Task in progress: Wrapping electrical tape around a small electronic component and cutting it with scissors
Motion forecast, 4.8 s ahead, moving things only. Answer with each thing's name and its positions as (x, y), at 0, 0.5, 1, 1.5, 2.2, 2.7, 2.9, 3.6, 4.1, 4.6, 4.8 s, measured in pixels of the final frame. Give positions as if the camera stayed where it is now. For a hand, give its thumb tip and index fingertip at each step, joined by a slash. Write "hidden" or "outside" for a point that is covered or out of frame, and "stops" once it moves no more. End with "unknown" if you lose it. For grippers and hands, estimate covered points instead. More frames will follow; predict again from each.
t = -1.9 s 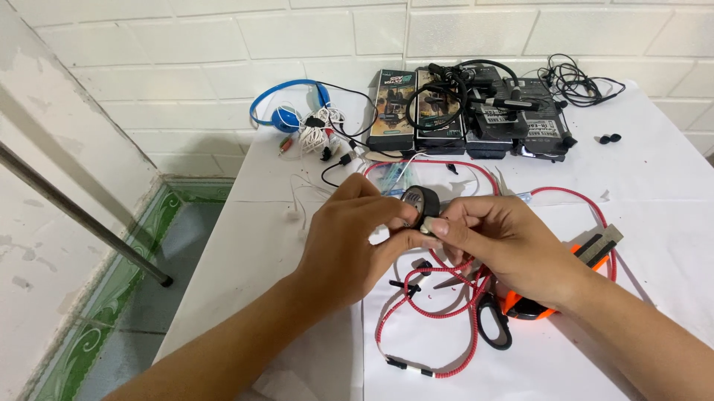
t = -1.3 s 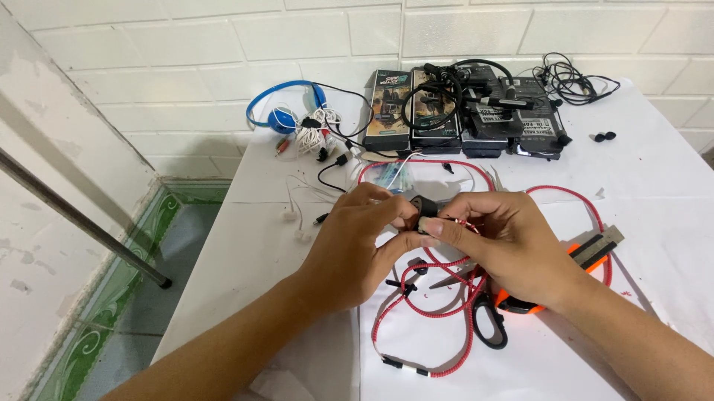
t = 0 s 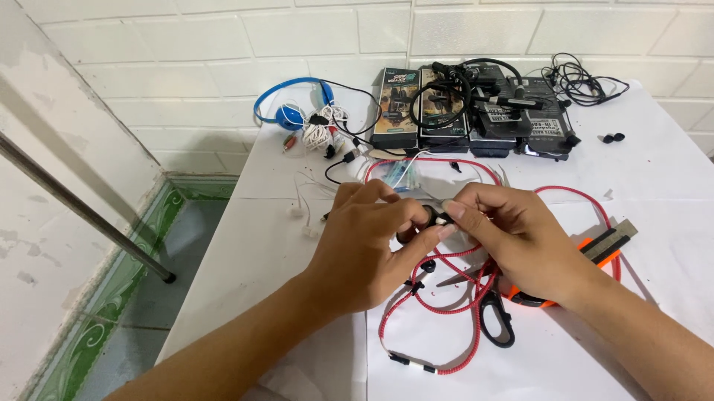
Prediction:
black electrical tape roll: (415, 225) (422, 239) (421, 229) (417, 250) (400, 259) (398, 257) (399, 253) stops
orange utility knife: (572, 265) (600, 270) (596, 265) (588, 263) (578, 260) (574, 264) (575, 263) (570, 266) (570, 264) (582, 263) (583, 262)
left hand: (442, 233)/(419, 236) (442, 227)/(403, 245) (444, 236)/(425, 206) (438, 228)/(433, 225) (426, 215)/(390, 247) (425, 218)/(413, 251) (424, 221)/(412, 249) (419, 215)/(415, 248) (423, 221)/(413, 250) (424, 218)/(398, 248) (425, 220)/(403, 250)
right hand: (450, 206)/(453, 237) (450, 205)/(454, 230) (456, 196)/(463, 230) (451, 197)/(448, 237) (438, 227)/(422, 217) (439, 228)/(421, 217) (442, 227)/(419, 215) (442, 231)/(422, 215) (440, 238)/(426, 223) (432, 241)/(425, 227) (428, 243)/(421, 229)

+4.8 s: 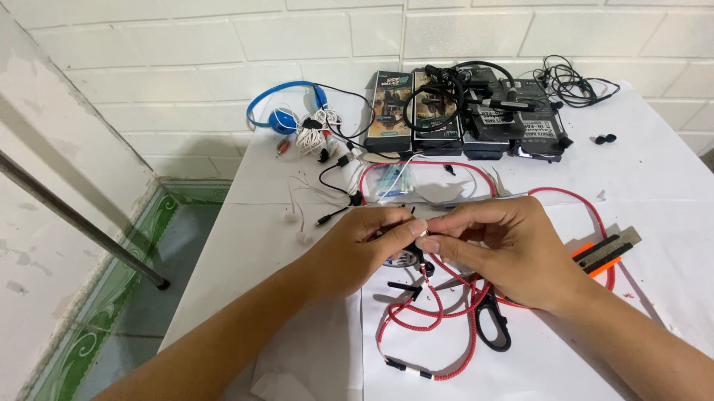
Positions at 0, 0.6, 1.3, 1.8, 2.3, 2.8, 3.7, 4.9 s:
left hand: (422, 224)/(400, 254) (418, 218)/(392, 248) (418, 216)/(391, 249) (415, 216)/(387, 244) (416, 218)/(394, 248) (418, 224)/(402, 252) (415, 227)/(410, 251) (416, 236)/(415, 257)
right hand: (426, 246)/(418, 232) (435, 234)/(420, 225) (430, 234)/(424, 223) (426, 235)/(450, 237) (425, 237)/(434, 245) (433, 235)/(437, 245) (418, 243)/(432, 240) (421, 251)/(414, 239)

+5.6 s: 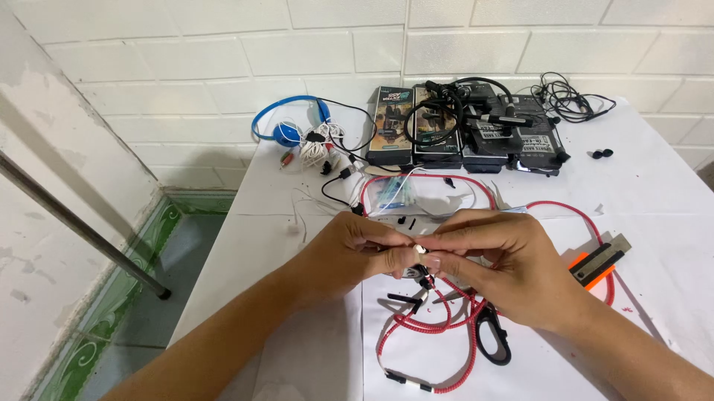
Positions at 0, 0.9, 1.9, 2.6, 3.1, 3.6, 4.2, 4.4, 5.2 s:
black electrical tape roll: (411, 271) (392, 265) (387, 254) (406, 246) (416, 249) (410, 260) (396, 275) (402, 277) (404, 277)
left hand: (417, 260)/(434, 252) (421, 281)/(420, 277) (427, 270)/(429, 259) (433, 257)/(447, 249) (421, 216)/(405, 265) (430, 239)/(449, 243) (426, 226)/(417, 257) (422, 230)/(416, 258) (422, 232)/(421, 261)
right hand: (429, 261)/(411, 240) (431, 270)/(406, 257) (422, 257)/(409, 261) (437, 238)/(430, 221) (440, 227)/(441, 212) (445, 223)/(443, 214) (423, 246)/(422, 229) (422, 248)/(419, 230) (429, 253)/(419, 231)

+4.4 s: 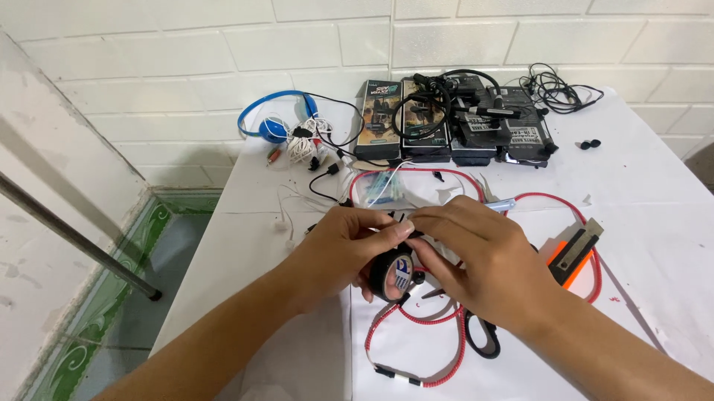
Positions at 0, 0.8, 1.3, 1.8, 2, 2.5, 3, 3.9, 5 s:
black-handled scissors: (473, 311) (473, 311) (473, 311) (473, 311) (473, 311) (473, 311) (473, 311) (484, 289) (646, 301)
left hand: (411, 226)/(405, 255) (411, 228)/(410, 257) (411, 219)/(409, 255) (410, 226)/(408, 251) (409, 229)/(410, 256) (397, 239)/(394, 258) (396, 245)/(400, 262) (395, 241)/(405, 244) (391, 232)/(400, 234)
right hand: (411, 245)/(407, 226) (417, 249)/(407, 228) (418, 246)/(408, 228) (416, 246)/(419, 228) (413, 248)/(413, 231) (483, 242)/(494, 254) (484, 336)/(500, 295) (515, 305)/(491, 248) (650, 354)/(669, 301)

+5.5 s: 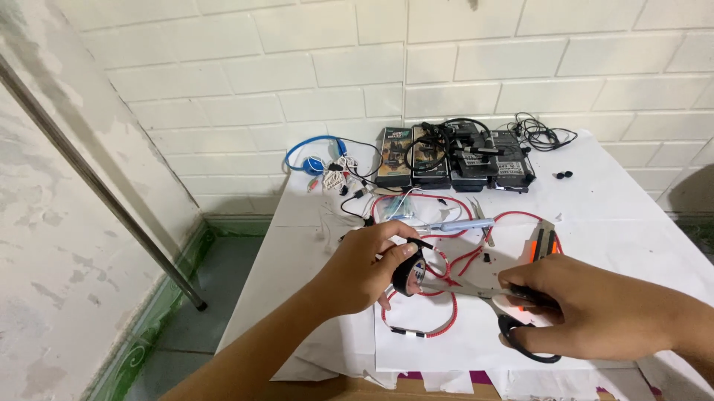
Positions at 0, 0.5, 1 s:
black-handled scissors: (491, 294) (541, 293) (482, 290)
right hand: (504, 339)/(536, 326) (553, 332)/(533, 328) (493, 323)/(523, 319)

